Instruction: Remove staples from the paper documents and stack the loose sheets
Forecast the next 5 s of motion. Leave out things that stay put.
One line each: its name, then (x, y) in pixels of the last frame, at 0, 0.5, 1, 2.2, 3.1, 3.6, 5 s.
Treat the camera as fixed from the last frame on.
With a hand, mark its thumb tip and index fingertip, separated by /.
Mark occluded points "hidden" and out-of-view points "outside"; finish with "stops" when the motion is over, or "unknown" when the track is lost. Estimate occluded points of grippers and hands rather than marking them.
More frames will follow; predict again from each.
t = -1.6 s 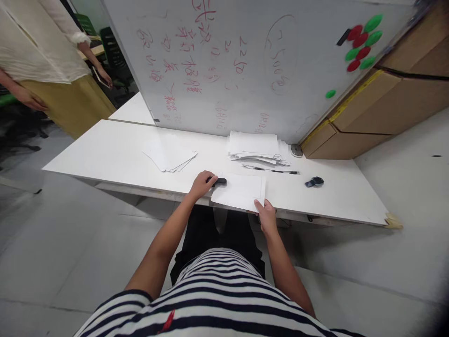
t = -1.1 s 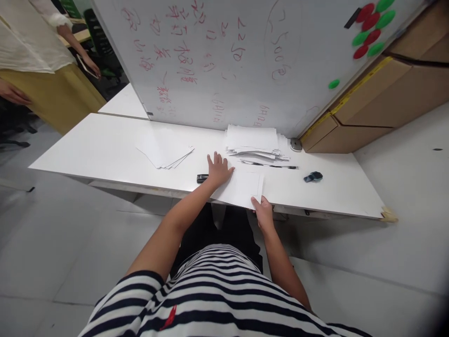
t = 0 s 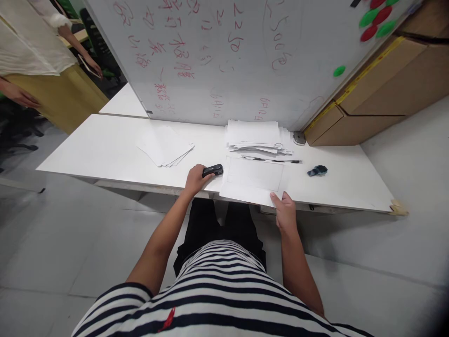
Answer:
white paper set: (252, 181) (259, 182) (255, 182) (253, 133) hidden hidden hidden
white paper set: hidden hidden hidden hidden (169, 147) (168, 147) (240, 175)
left hand: (213, 174)/(207, 172) (213, 174)/(207, 171) (213, 174)/(207, 172) (213, 174)/(207, 172) (176, 155)/(174, 152) (177, 158)/(164, 147) (212, 177)/(220, 178)
right hand: (272, 193)/(271, 191) (278, 194)/(277, 192) (274, 194)/(274, 194) (246, 182)/(250, 172) (247, 181)/(250, 174) (247, 182)/(250, 174) (264, 184)/(267, 159)

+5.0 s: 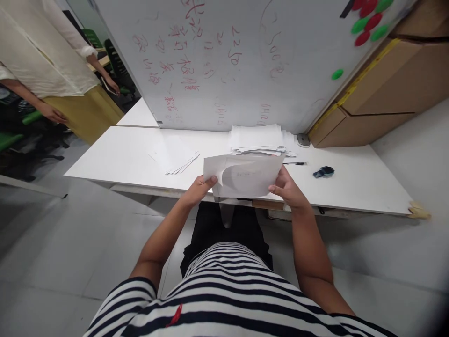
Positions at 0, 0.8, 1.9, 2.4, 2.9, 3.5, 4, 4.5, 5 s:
black stapler: (213, 174) (213, 174) (213, 174) (213, 174) (220, 177) (220, 177) (221, 178) (222, 179) (211, 175)
white paper set: (243, 176) (250, 174) (255, 186) (255, 189) (253, 189) (250, 189) (244, 190) stops
left hand: (215, 178)/(223, 179) (233, 174)/(232, 174) (237, 188)/(243, 182) (230, 177)/(232, 180) (224, 180)/(219, 175) (224, 180)/(220, 175) (224, 182)/(222, 176) (231, 160)/(228, 161) (239, 166)/(234, 157)
right hand: (266, 184)/(269, 161) (264, 181)/(262, 179) (256, 189)/(259, 186) (268, 197)/(273, 192) (266, 195)/(269, 190) (262, 195)/(264, 191) (256, 191)/(258, 187) (255, 193)/(257, 190) (255, 195)/(255, 193)

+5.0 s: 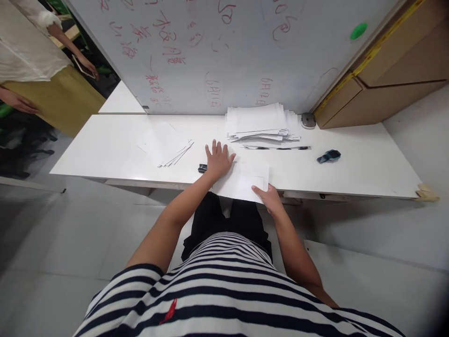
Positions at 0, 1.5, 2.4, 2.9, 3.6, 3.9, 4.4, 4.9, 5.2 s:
white paper set: (243, 181) (258, 185) (253, 187) (252, 178) (254, 121) (254, 121) hidden hidden hidden
left hand: (235, 156)/(229, 145) (209, 169)/(203, 163) (209, 168)/(203, 164) (210, 168)/(204, 164) (210, 169)/(204, 164) (212, 170)/(202, 160) (181, 153)/(161, 139) (171, 148)/(167, 145) (164, 149)/(167, 156)
right hand: (252, 186)/(254, 183) (276, 191)/(275, 185) (271, 192)/(270, 186) (271, 180)/(270, 176) (277, 122)/(291, 109) (264, 160)/(271, 149) (264, 163)/(268, 156) unknown

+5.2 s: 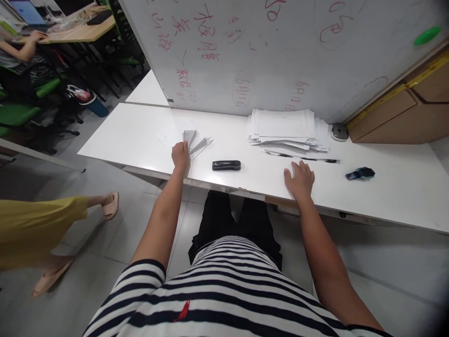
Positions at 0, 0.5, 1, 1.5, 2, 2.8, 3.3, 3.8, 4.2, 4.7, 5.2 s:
black stapler: (226, 165) (226, 165) (226, 165) (226, 165) (226, 165) (226, 165) (226, 165) (226, 165) (231, 165) (231, 169) (234, 173)
printed paper set: (187, 138) (185, 134) (188, 139) (205, 136) (263, 179) (257, 179) (262, 181) (257, 181) (275, 183) (271, 188) (271, 190)
left hand: (185, 143)/(187, 150) (188, 145)/(184, 152) (189, 147)/(187, 144) (198, 144)/(200, 146) (242, 172)/(240, 168) (245, 178)/(243, 173) (244, 177)/(244, 171) (244, 177)/(244, 175) (237, 171)/(233, 157) (232, 174)/(229, 166) (233, 179)/(232, 170)
right hand: (286, 170)/(291, 164) (287, 170)/(291, 164) (286, 170)/(290, 163) (288, 169)/(290, 164) (290, 190)/(293, 170) (277, 183)/(275, 179) (274, 181)/(271, 176) (269, 189)/(264, 182) (289, 194)/(290, 189) (283, 197)/(285, 193) (283, 199)/(285, 194)

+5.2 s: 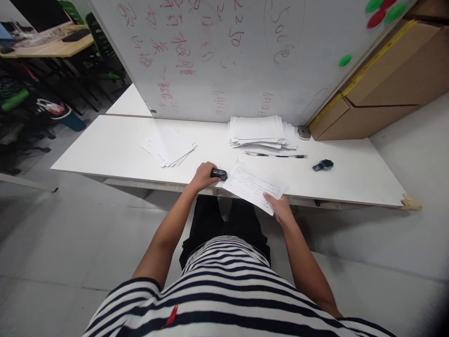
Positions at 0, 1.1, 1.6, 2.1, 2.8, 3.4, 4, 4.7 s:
black stapler: (218, 174) (221, 175) (220, 176) (207, 171) (208, 171) (218, 177) (218, 172) (218, 172)
printed paper set: (253, 186) (250, 187) (245, 186) (246, 187) (246, 187) (243, 190) (253, 187) (270, 184)
left hand: (219, 179)/(217, 171) (222, 166)/(217, 175) (224, 168)/(221, 169) (237, 161)/(232, 156) (238, 162)/(231, 155) (222, 182)/(219, 169) (223, 176)/(216, 171) (223, 175)/(216, 170)
right hand: (264, 192)/(265, 189) (258, 192)/(259, 188) (254, 191)/(255, 187) (260, 188)/(260, 185) (260, 189)/(260, 185) (260, 199)/(258, 194) (268, 198)/(267, 193) (290, 196)/(288, 192)

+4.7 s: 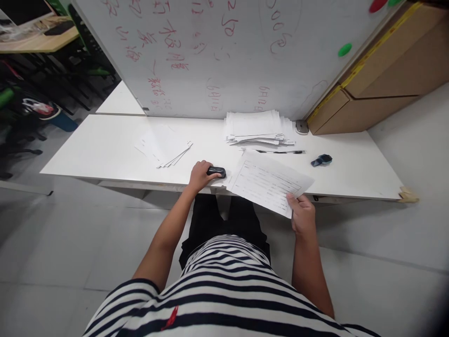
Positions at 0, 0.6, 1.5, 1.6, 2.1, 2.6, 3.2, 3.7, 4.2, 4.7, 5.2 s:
printed paper set: (269, 183) (264, 184) (253, 123) (251, 124) hidden hidden hidden hidden hidden hidden hidden
left hand: (221, 175)/(214, 170) (221, 175)/(213, 170) (220, 176)/(212, 170) (220, 175)/(212, 170) (219, 174)/(212, 169) (221, 172)/(212, 168) (182, 155)/(171, 150) (176, 153)/(170, 151) (167, 156)/(166, 150) (166, 154)/(164, 152) (175, 154)/(170, 150)
right hand: (288, 195)/(287, 190) (282, 193)/(282, 189) (272, 122)/(287, 111) (266, 135)/(278, 121) (274, 169)/(277, 163) stops

